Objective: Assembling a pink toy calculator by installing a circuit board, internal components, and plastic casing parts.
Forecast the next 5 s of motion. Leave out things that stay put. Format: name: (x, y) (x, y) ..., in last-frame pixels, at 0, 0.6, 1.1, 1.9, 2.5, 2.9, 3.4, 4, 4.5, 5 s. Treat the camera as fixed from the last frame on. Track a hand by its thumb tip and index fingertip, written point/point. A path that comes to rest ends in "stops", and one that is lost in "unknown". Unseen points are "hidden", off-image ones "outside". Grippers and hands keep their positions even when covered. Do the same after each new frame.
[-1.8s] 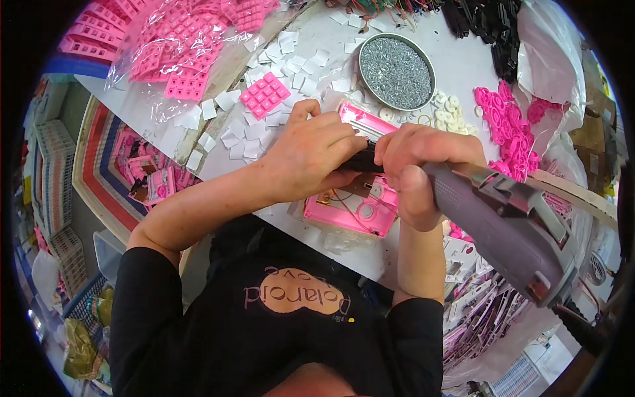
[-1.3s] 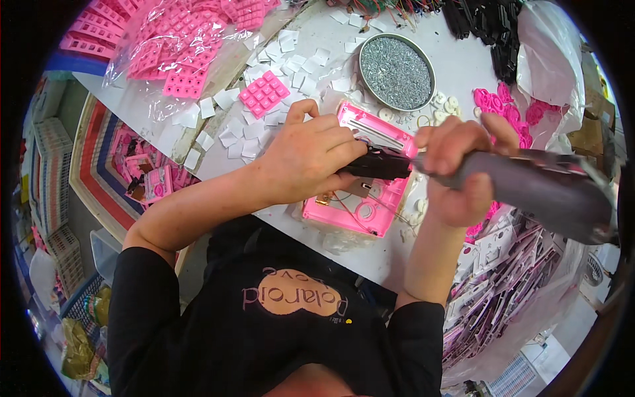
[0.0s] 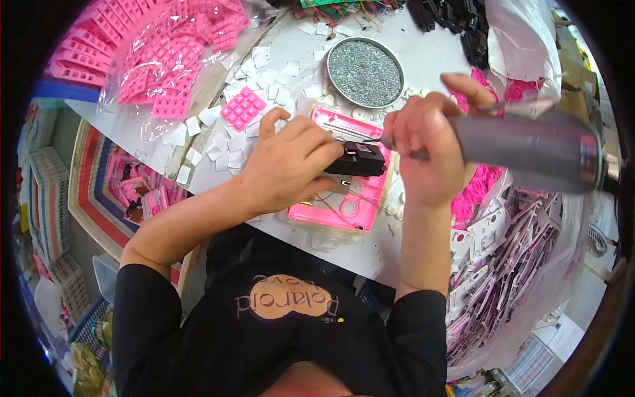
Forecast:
grey electric screwdriver: (506, 144) (474, 191) (479, 197) (484, 193) (499, 194) (516, 76) stops
black plastic roller module: (354, 160) (342, 167) (345, 168) (345, 170) (350, 170) (347, 171) (341, 170) (342, 173) (335, 169) (344, 169)
left hand: (328, 181)/(339, 144) (324, 184)/(331, 152) (326, 185)/(333, 157) (324, 188)/(337, 158) (325, 188)/(336, 159) (321, 163)/(329, 146) (324, 155)/(327, 145) (322, 155)/(327, 149) (321, 153)/(322, 145) (326, 152)/(332, 146)
right hand: (429, 114)/(445, 71) (370, 161)/(394, 127) (364, 162)/(390, 142) (376, 160)/(395, 134) (404, 174)/(430, 100) (350, 200)/(387, 117) (346, 159)/(352, 149) (348, 186)/(361, 142) (336, 184)/(344, 142) (341, 184)/(358, 140)

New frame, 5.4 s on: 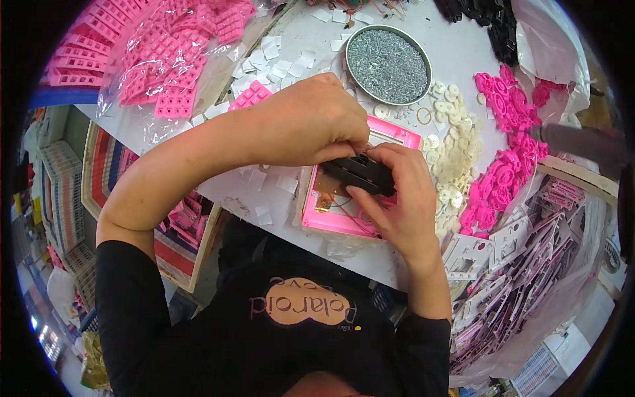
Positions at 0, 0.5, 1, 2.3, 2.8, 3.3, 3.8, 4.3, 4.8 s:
grey electric screwdriver: (585, 144) (585, 144) (585, 144) (585, 144) (585, 144) (585, 144) (585, 144) (585, 144) (524, 53)
black plastic roller module: (360, 174) (357, 173) (348, 176) (354, 171) (349, 172) (342, 171) (342, 173) (357, 172) (367, 178)
left hand: (342, 153)/(351, 149) (339, 157)/(351, 146) (354, 154)/(346, 144) (344, 155)/(339, 146) (345, 153)/(337, 141) (352, 153)/(341, 141) (349, 151)/(337, 142) (351, 151)/(344, 141) unknown
right hand: (358, 189)/(374, 152) (359, 183)/(368, 155) (367, 187)/(368, 157) (358, 185)/(373, 151) (356, 185)/(360, 152) (358, 187)/(361, 159) (363, 188)/(363, 155) (558, 223)/(597, 203) (456, 66)/(470, 30)

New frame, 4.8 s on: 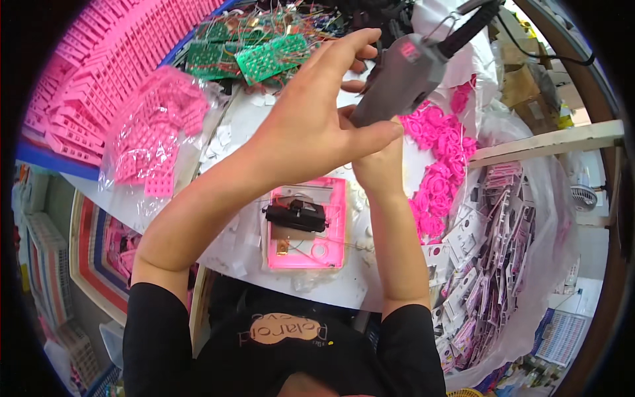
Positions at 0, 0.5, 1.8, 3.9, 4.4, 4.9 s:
grey electric screwdriver: (399, 81) (462, 134) (451, 202) (473, 90) (473, 90) (455, 196)
black plastic roller module: (296, 215) (296, 215) (297, 217) (306, 189) (304, 185) (298, 186)
left hand: (384, 131)/(378, 41) (347, 166)/(354, 112) (287, 233)/(287, 206) (292, 223)/(291, 188) (288, 199)/(289, 182) (301, 127)/(296, 127)
right hand: (336, 122)/(344, 89) (389, 139)/(396, 99) (347, 201)/(370, 143) (331, 171)/(339, 161) (326, 195)/(322, 177) (414, 210)/(371, 91)

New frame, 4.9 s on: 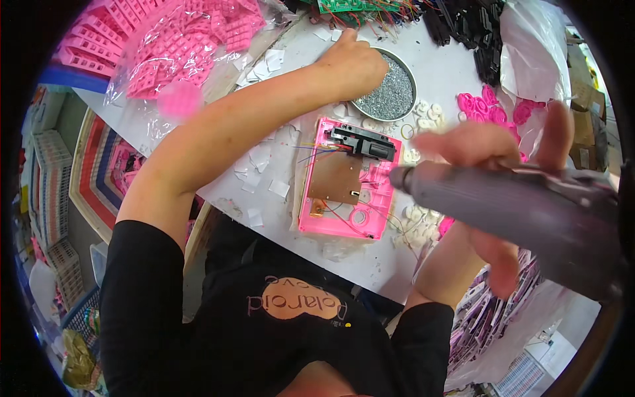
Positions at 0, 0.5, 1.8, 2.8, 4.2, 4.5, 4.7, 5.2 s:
grey electric screwdriver: (516, 210) (522, 216) (495, 112) (562, 127) stops
black plastic roller module: (363, 143) (363, 143) (380, 149) hidden hidden hidden hidden hidden
pink wheel knob: hidden hidden hidden (445, 112) (357, 191) stops
left hand: (361, 75)/(355, 73) (359, 173)/(365, 165) (368, 161)/(374, 142) (260, 222)/(275, 205) unknown
right hand: (514, 229)/(508, 74) (505, 213)/(509, 163) (476, 120)/(445, 96) (455, 125)/(457, 124) (406, 231)/(409, 222) (423, 242)/(430, 231) (511, 248)/(523, 241) (540, 286)/(545, 271)

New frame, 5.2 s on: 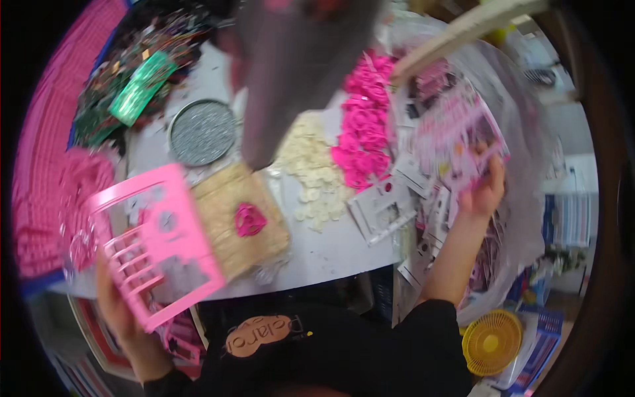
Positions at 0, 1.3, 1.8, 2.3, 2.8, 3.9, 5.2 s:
pink casing with keypad grid: (157, 246) (217, 214) (210, 216) (203, 222) (199, 226) (179, 208) (236, 219)
Hello Kitty printed card: (458, 134) (202, 231) (199, 240) (198, 241) (198, 245) (177, 220) hidden
left hand: (102, 264)/(114, 236) (211, 248)/(155, 201) (216, 254)/(147, 208) (216, 251)/(146, 209) (142, 219)/(159, 214) (147, 238)/(163, 220) (224, 281)/(227, 261)
right hand: (496, 160)/(491, 142) (218, 257)/(211, 207) (219, 259)/(216, 199) (216, 262)/(202, 208) (240, 273)/(220, 219) (233, 266)/(218, 218) (265, 216)/(247, 183)

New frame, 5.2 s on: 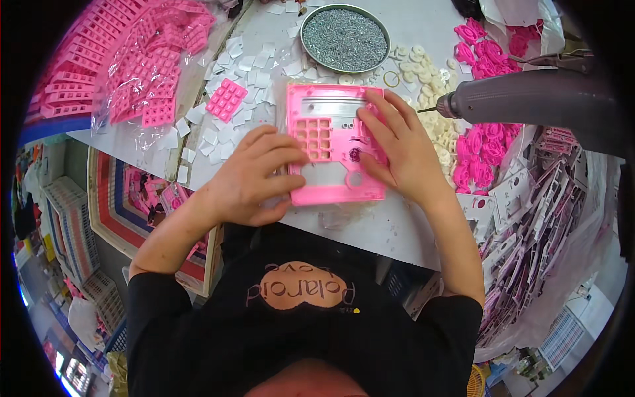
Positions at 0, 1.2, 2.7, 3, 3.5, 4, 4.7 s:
grey electric screwdriver: (531, 99) (531, 99) (531, 99) (531, 99) (531, 99) (515, 202) (490, 189)
left hand: (283, 202)/(301, 184) (326, 182)/(333, 162) (324, 180)/(334, 156) (327, 170)/(337, 148) (351, 41)/(341, 42) (347, 170)/(351, 165) (342, 183)/(350, 163)
right hand: (364, 156)/(365, 114) (370, 160)/(359, 147) (363, 150)/(366, 145) (362, 151)/(369, 145) (595, 149)/(574, 78) (467, 201)/(472, 138) (412, 167)/(420, 136)

